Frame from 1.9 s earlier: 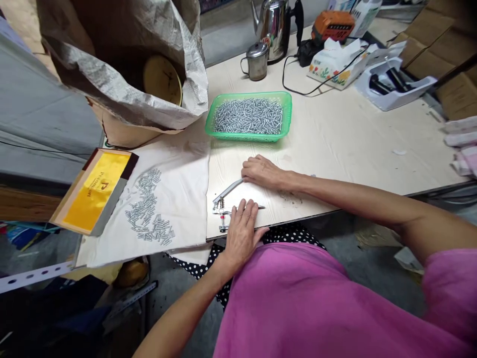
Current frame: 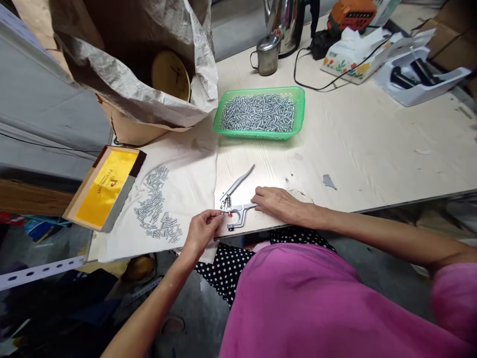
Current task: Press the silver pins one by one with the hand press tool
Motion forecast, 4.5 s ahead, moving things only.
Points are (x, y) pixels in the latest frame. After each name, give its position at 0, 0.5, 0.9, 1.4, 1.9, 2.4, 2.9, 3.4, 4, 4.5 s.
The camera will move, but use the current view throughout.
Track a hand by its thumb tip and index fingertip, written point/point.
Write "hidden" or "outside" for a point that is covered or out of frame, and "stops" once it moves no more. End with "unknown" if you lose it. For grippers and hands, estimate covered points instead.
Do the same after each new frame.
silver hand press pliers: (238, 205) (240, 204) (240, 206) (240, 208) (244, 205) (254, 199) (241, 197) (231, 211) stops
small silver pin: (226, 213) (231, 219) (233, 221) (233, 224) hidden hidden hidden hidden hidden hidden
left hand: (228, 214)/(225, 216) (238, 217)/(230, 223) (242, 223)/(229, 229) (243, 224)/(231, 229) (242, 214)/(236, 204) (255, 207)/(251, 192) (258, 210)/(253, 191) (280, 228)/(270, 204) (161, 220)/(163, 219) (159, 219)/(164, 220)
right hand: (256, 207)/(257, 206) (256, 204)/(257, 207) (255, 210)/(254, 202) (255, 212)/(240, 185) (256, 207)/(252, 196) (261, 203)/(261, 195) (255, 196)/(251, 182) (231, 197)/(228, 198) (211, 202)/(213, 202) (260, 161)/(258, 156)

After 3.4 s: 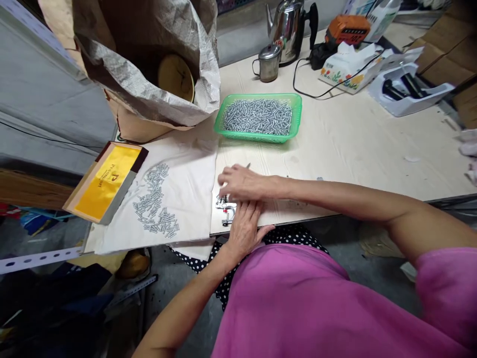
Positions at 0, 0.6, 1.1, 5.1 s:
left hand: (273, 226)/(265, 204) (160, 214)/(161, 214) (157, 214)/(162, 215) (222, 218)/(221, 213)
right hand: (228, 195)/(225, 196) (208, 197)/(211, 199) (257, 161)/(255, 157) (147, 223)/(106, 224)

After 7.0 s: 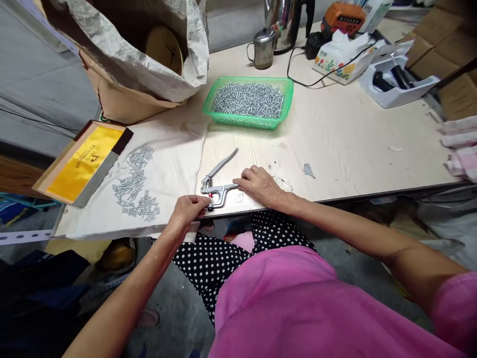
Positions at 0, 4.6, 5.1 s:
left hand: (216, 198)/(210, 204) (238, 197)/(239, 192) (207, 197)/(204, 206)

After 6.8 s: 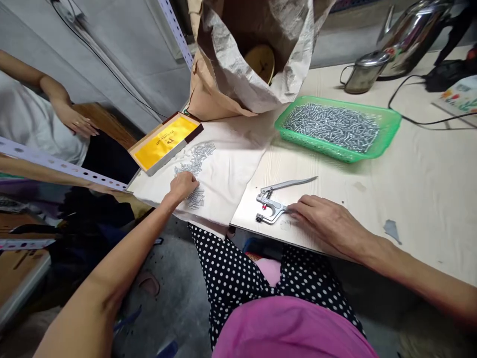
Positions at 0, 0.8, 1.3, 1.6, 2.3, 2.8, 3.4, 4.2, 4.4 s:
silver hand press pliers: (276, 202) (282, 203) (286, 203) (286, 205) (286, 207) stops
small silver pin: hidden (259, 204) (276, 211) (276, 213) (276, 217) (276, 221) (277, 221) (274, 222) (272, 221)
left hand: (196, 183)/(195, 185) (260, 200)/(254, 201) (277, 213)/(274, 214) (282, 234)/(286, 235) (289, 238)/(293, 238) (284, 220)/(271, 223) (284, 223)/(271, 225) (281, 222)/(269, 225) (274, 218)/(266, 226)
right hand: (294, 215)/(291, 216) (303, 209)/(299, 212) (308, 198)/(302, 200) (304, 173)/(298, 178) (302, 175)/(299, 181) (308, 213)/(302, 215) (308, 214)/(303, 216) (301, 215)/(302, 192) (303, 215)/(306, 196)

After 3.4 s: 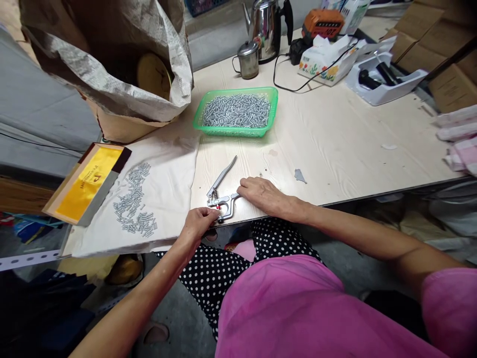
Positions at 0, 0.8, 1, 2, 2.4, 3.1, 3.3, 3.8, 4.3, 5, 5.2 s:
silver hand press pliers: (226, 196) (226, 197) (226, 196) (239, 189) (222, 196) (223, 199) (221, 202) (223, 195) stops
small silver pin: (220, 212) (220, 214) (219, 213) hidden hidden hidden (200, 80) hidden hidden hidden hidden
small silver pin: hidden hidden hidden hidden hidden hidden hidden hidden (195, 208) (216, 207) (216, 207)
left hand: (224, 211)/(218, 217) (224, 211)/(217, 218) (219, 210)/(216, 220) (239, 197)/(238, 185) (265, 215)/(259, 196) (271, 220)/(259, 197) (198, 203)/(201, 196) (141, 208)/(148, 211) (193, 204)/(191, 205) (223, 205)/(212, 213) (222, 205)/(211, 215)
right hand: (242, 194)/(242, 196) (242, 196)/(237, 177) (242, 196)/(240, 179) (248, 191)/(247, 180) (235, 171)/(236, 170) (188, 188)/(187, 191) (199, 89)/(203, 87) (240, 201)/(234, 196) (240, 197)/(239, 197) stops

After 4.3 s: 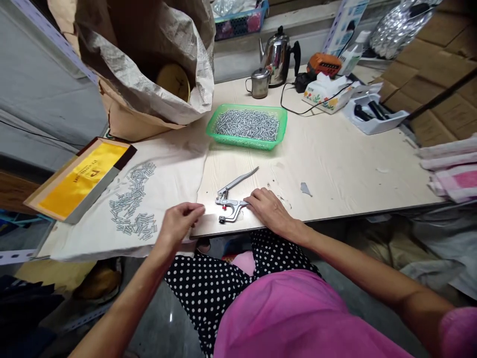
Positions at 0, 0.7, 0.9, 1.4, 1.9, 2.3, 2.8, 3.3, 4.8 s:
silver hand press pliers: (233, 200) (234, 200) (234, 200) (234, 201) (237, 199) (245, 199) (237, 197) (224, 211) (235, 203)
small silver pin: (204, 211) (225, 212) (225, 212) (225, 214) hidden hidden hidden hidden hidden
left hand: (204, 207)/(199, 208) (232, 210)/(220, 218) (231, 211)/(219, 220) (229, 210)/(221, 219) (235, 209)/(231, 196) (244, 206)/(243, 196) (247, 210)/(248, 195) (267, 232)/(263, 213) (196, 198)/(194, 196)
right hand: (248, 204)/(246, 205) (247, 203)/(247, 204) (247, 205)/(247, 205) (248, 206)/(243, 179) (249, 206)/(240, 185) (253, 206)/(255, 197) (252, 199)/(253, 187) (228, 201)/(228, 202) (320, 177)/(310, 166)

